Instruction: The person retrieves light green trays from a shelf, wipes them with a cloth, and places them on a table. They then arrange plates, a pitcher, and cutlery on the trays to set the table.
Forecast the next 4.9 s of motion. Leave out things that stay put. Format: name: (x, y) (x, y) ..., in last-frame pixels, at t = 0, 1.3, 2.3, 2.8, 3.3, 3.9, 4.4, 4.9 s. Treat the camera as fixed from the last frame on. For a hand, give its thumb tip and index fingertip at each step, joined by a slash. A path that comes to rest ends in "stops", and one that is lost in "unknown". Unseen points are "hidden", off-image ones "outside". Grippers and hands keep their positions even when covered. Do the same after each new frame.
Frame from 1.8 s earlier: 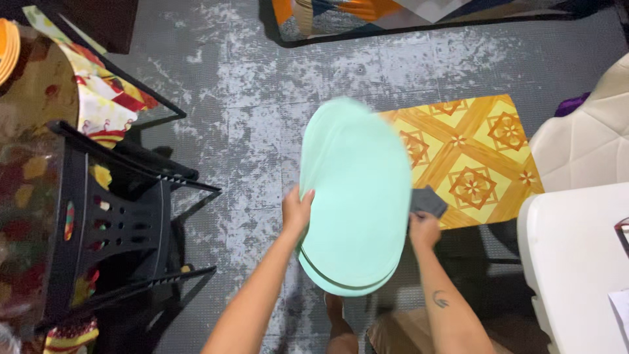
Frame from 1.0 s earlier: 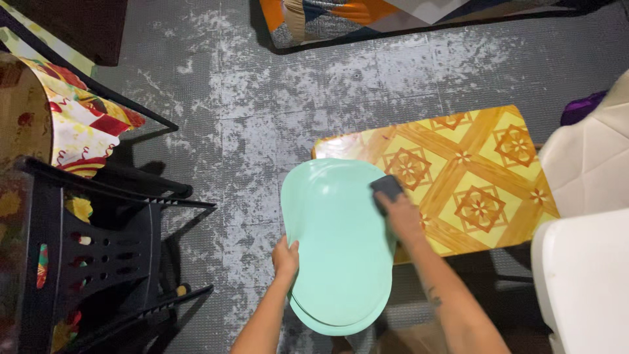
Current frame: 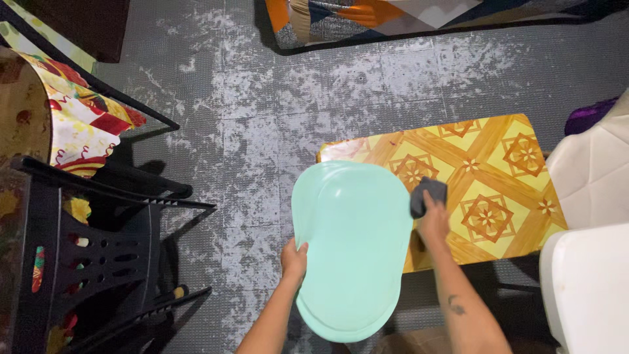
light green oval tray: (354, 248) (350, 211) (347, 225) (345, 240) (353, 255) (376, 249) (387, 251) (434, 231)
light green oval tray: (342, 336) (294, 168) (297, 171) (289, 188) (348, 337) (332, 193) (299, 185) (347, 214)
dark gray cloth: (429, 196) (346, 280) (353, 316) (348, 275) (476, 225) (400, 230) (416, 235) (466, 233)
left hand: (306, 243)/(304, 234) (307, 223)/(308, 219) (303, 227)/(305, 221) (299, 246)/(299, 239) (306, 257)/(306, 252) (325, 232)/(327, 228) (275, 202)/(277, 197) (295, 211)/(300, 204)
right hand: (423, 208)/(422, 189) (362, 320)/(338, 298) (383, 320)/(366, 316) (365, 300)/(351, 283) (463, 249)/(476, 227) (402, 264)/(394, 241) (417, 265)/(412, 242) (454, 253)/(465, 231)

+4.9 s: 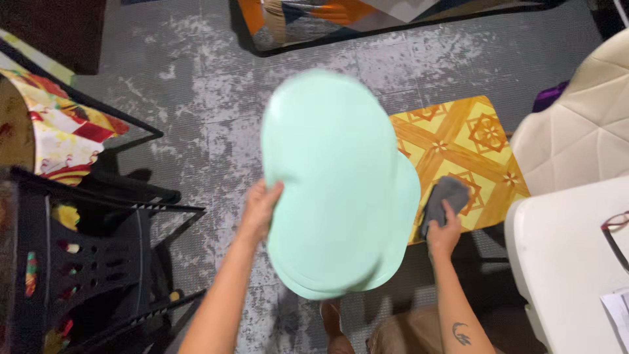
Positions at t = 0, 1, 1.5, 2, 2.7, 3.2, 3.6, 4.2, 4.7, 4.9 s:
light green oval tray: (401, 211) (401, 211) (401, 211) (401, 211) hidden hidden (381, 272) (375, 313) (191, 326) outside
light green oval tray: (330, 185) (357, 218) (357, 223) (354, 221) (364, 212) (381, 203) (384, 205) (374, 225) (285, 265) (257, 305)
dark gray cloth: (445, 202) (357, 179) (371, 148) (372, 150) (372, 269) (434, 211) (435, 217) (423, 218) (425, 230) (437, 245)
left hand: (281, 185)/(286, 179) (315, 215)/(313, 209) (314, 217)/(313, 211) (314, 216)/(312, 210) (321, 207)/(317, 202) (341, 192)/(338, 183) (350, 194)/(339, 181) (344, 219)/(338, 217) (246, 281)/(243, 273) (201, 343)/(202, 321)
right hand: (435, 221)/(444, 200) (362, 206)/(348, 183) (369, 165)/(362, 151) (370, 168)/(363, 156) (391, 293)/(373, 280) (429, 228)/(435, 206) (429, 233)/(433, 212) (421, 249)/(413, 223) (418, 261)/(417, 239) (361, 260)/(365, 238)

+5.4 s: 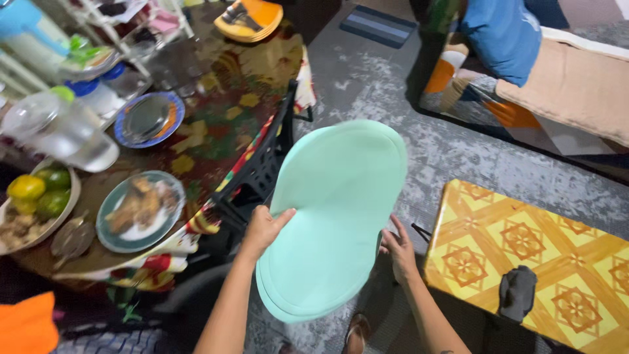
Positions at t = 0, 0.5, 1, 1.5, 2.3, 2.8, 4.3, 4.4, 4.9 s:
light green oval tray: (273, 305) (205, 340) (160, 334) (153, 294) (174, 218) (195, 197) (208, 174) stops
light green oval tray: (334, 218) (277, 246) (265, 249) (271, 172) (256, 104) (253, 108) (254, 87) (257, 85) (251, 83)
left hand: (294, 212)/(292, 216) (236, 243)/(219, 255) (191, 245)/(189, 254) (163, 252)/(175, 252) (169, 210)/(186, 204) (200, 184)/(214, 181) (200, 178)/(214, 175) stops
right hand: (385, 232)/(388, 219) (325, 266)/(329, 262) (308, 265)/(309, 255) (299, 201)/(300, 193) (275, 122)/(275, 116) (267, 113)/(269, 110) (245, 139)/(241, 120) (245, 136)/(242, 117) (237, 117)/(243, 103)

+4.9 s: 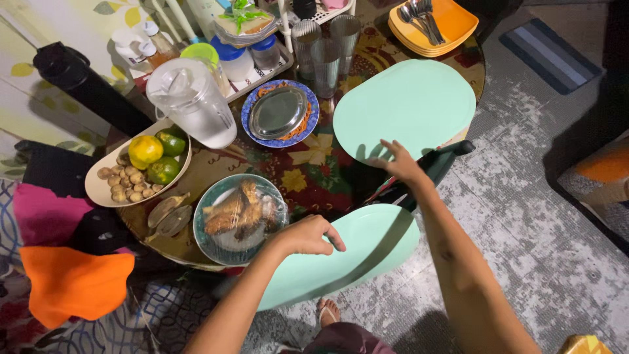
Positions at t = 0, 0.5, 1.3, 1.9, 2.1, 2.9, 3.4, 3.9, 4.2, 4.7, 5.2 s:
light green oval tray: (334, 261) (342, 268) (352, 294) (389, 319) (420, 335) (401, 328) (320, 334) outside outside outside (110, 346)
plastic-wrapped teal plate of fried food: (240, 218) (240, 218) (240, 218) (240, 218) (229, 216) (198, 236) (196, 244) (196, 244) (196, 244) (196, 244) (208, 227)
left hand: (326, 251)/(341, 249) (334, 257)/(352, 254) (309, 266)/(323, 230) (263, 281)/(263, 254) (225, 265)/(223, 247) (245, 257)/(249, 224) (234, 336)/(253, 301) outside outside outside/(79, 342) (78, 342)/(91, 330)
right hand: (372, 161)/(382, 140) (465, 220)/(451, 217) (408, 319)/(420, 300) outside/(446, 350) outside outside outside/(406, 345) outside/(305, 352) (265, 331)/(270, 316) (258, 259)/(266, 246) (260, 239)/(267, 233)

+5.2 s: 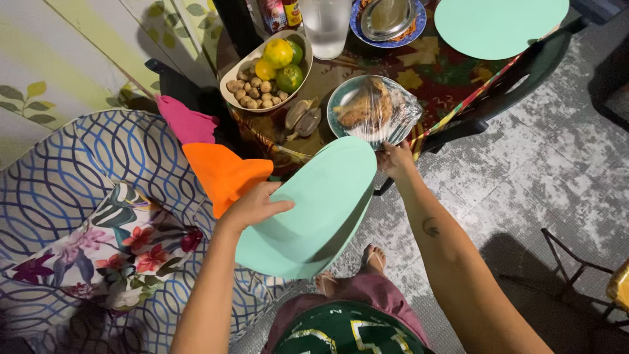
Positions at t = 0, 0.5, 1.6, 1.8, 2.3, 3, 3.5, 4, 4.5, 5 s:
light green oval tray: (314, 210) (326, 202) (390, 117) (382, 107) (374, 105) (375, 100) (394, 98) (405, 76) (408, 79) (410, 77)
plastic-wrapped teal plate of fried food: (372, 111) (378, 100) outside outside outside outside outside outside outside outside
left hand: (292, 205)/(289, 202) (308, 193)/(309, 186) (379, 87)/(380, 80) (368, 78)/(369, 71) (364, 69)/(365, 62) (375, 60)/(373, 49) (379, 57)/(373, 45) (401, 61)/(391, 41) (408, 71)/(401, 47) (408, 70)/(402, 45)
right hand: (383, 142)/(388, 137) (394, 133)/(396, 128) (541, 48)/(545, 40) (534, 40)/(538, 33) (504, 36)/(511, 32) (510, 26)/(514, 25) (529, 25)/(533, 21) (528, 23)/(533, 19) (500, 33)/(504, 32) (492, 39)/(495, 38)

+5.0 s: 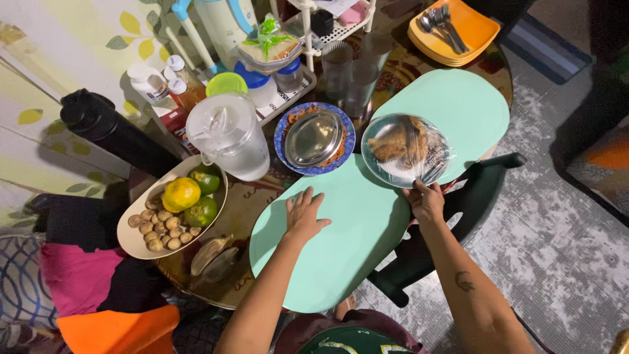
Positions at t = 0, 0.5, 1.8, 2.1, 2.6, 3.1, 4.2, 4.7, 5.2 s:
plastic-wrapped teal plate of fried food: (406, 149) (407, 149) (393, 145) stops
small brown banana: (208, 254) (208, 254) hidden hidden hidden (191, 231) (169, 225) stops
small brown banana: (221, 264) (221, 264) (221, 264) (221, 264) (234, 256) (220, 250) (159, 226) (178, 227) (178, 227)
left hand: (329, 223)/(322, 194) (329, 223)/(318, 196) (213, 243)/(218, 225) (213, 248)/(211, 236) (214, 256)/(212, 238) (154, 236)/(150, 219) (158, 220)/(159, 210) (251, 271)/(258, 241) (254, 267)/(259, 239)
right hand: (419, 181)/(422, 179) (419, 184)/(422, 184) (242, 234)/(244, 224) (231, 244)/(246, 234) (223, 252)/(236, 248) (227, 239)/(230, 237) (216, 237)/(221, 228) (334, 271)/(355, 266) (345, 271)/(370, 268)

